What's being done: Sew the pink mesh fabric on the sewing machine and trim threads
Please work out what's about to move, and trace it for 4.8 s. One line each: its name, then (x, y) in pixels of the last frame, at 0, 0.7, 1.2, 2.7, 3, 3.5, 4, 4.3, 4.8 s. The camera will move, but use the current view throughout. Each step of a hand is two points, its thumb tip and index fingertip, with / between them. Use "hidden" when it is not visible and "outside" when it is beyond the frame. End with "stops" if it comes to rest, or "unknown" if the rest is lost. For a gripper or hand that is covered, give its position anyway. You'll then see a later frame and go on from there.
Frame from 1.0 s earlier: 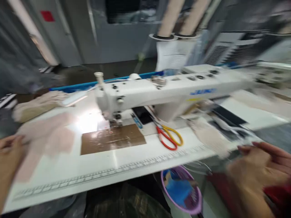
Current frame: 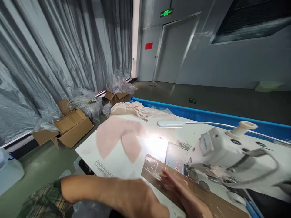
sheer pink mesh piece: hidden (171, 188) (171, 191) (178, 198) (177, 192) (174, 190) (177, 192) (178, 192) (180, 181)
left hand: (159, 217)/(158, 216) (163, 159)/(161, 163) (150, 128)/(150, 128) (167, 165)/(162, 160) (169, 160)/(160, 155) (168, 156)/(159, 152) (166, 154)/(158, 152) (165, 155)/(158, 153) (178, 151)/(179, 153)
right hand: outside/(164, 174) (185, 195)/(180, 190) (185, 193)/(185, 191) (197, 190)/(195, 189) (200, 185)/(195, 190) (200, 184)/(194, 190) (199, 180)/(199, 189) (197, 183)/(204, 197) (198, 191)/(200, 194)

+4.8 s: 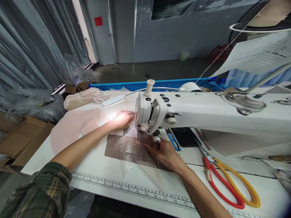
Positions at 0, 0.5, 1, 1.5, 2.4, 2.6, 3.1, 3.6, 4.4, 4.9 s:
sheer pink mesh piece: (135, 142) (142, 151) (135, 152) (119, 144) (126, 146) (127, 146) (126, 146) stops
left hand: (133, 120)/(133, 122) (140, 154)/(141, 150) (125, 170)/(128, 166) (119, 145)/(120, 134) (123, 141)/(119, 128) (122, 143)/(119, 130) (122, 139)/(117, 128) (120, 145)/(119, 129) (121, 183)/(121, 182) (123, 183)/(124, 183)
right hand: (146, 143)/(148, 144) (146, 143)/(149, 145) (143, 145)/(145, 143) (129, 142)/(127, 140) (142, 152)/(134, 147) (144, 151)/(137, 148) stops

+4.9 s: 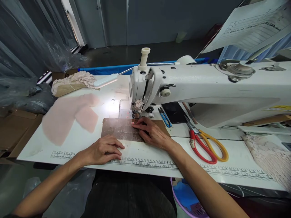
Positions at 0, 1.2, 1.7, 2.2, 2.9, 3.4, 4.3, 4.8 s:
sheer pink mesh piece: (121, 128) (126, 128) (125, 128) (125, 127) (126, 120) (127, 119) (125, 116) (129, 124)
left hand: (120, 157)/(122, 157) (129, 122)/(132, 115) (129, 123)/(132, 115) (129, 124)/(132, 116) (131, 124)/(130, 125) (130, 128)/(131, 123) (126, 118)/(126, 115) (125, 134)/(125, 135)
right hand: (140, 129)/(131, 126) (139, 130)/(131, 126) (139, 130)/(131, 126) (139, 130)/(131, 127) (140, 130)/(131, 126) (139, 130)/(131, 124) (144, 122)/(137, 119) (143, 120)/(138, 121)

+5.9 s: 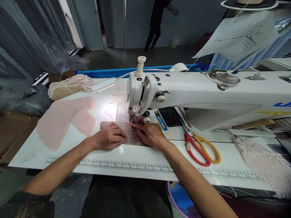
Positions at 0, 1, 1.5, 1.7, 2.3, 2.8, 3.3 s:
sheer pink mesh piece: (128, 132) (126, 130) (126, 127) (126, 126) (123, 121) (122, 116) (122, 115)
left hand: (124, 141)/(126, 142) (124, 145)/(124, 139) (125, 143)/(127, 135) (125, 141)/(127, 132) (126, 137)/(129, 124) (126, 132)/(128, 121) (127, 132)/(128, 119)
right hand: (137, 129)/(129, 123) (136, 131)/(130, 126) (135, 131)/(130, 125) (136, 130)/(130, 124) (137, 130)/(130, 124) (141, 125)/(134, 123) (141, 121)/(139, 124)

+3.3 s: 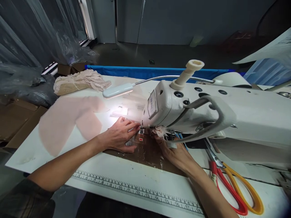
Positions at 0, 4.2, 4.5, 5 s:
sheer pink mesh piece: (132, 124) (122, 133) (121, 139) (120, 138)
red and yellow scissors: (226, 179) hidden (152, 154) (146, 150)
left hand: (136, 147)/(138, 130) (130, 137)/(135, 119) (132, 144)/(138, 124) (129, 140)/(134, 116)

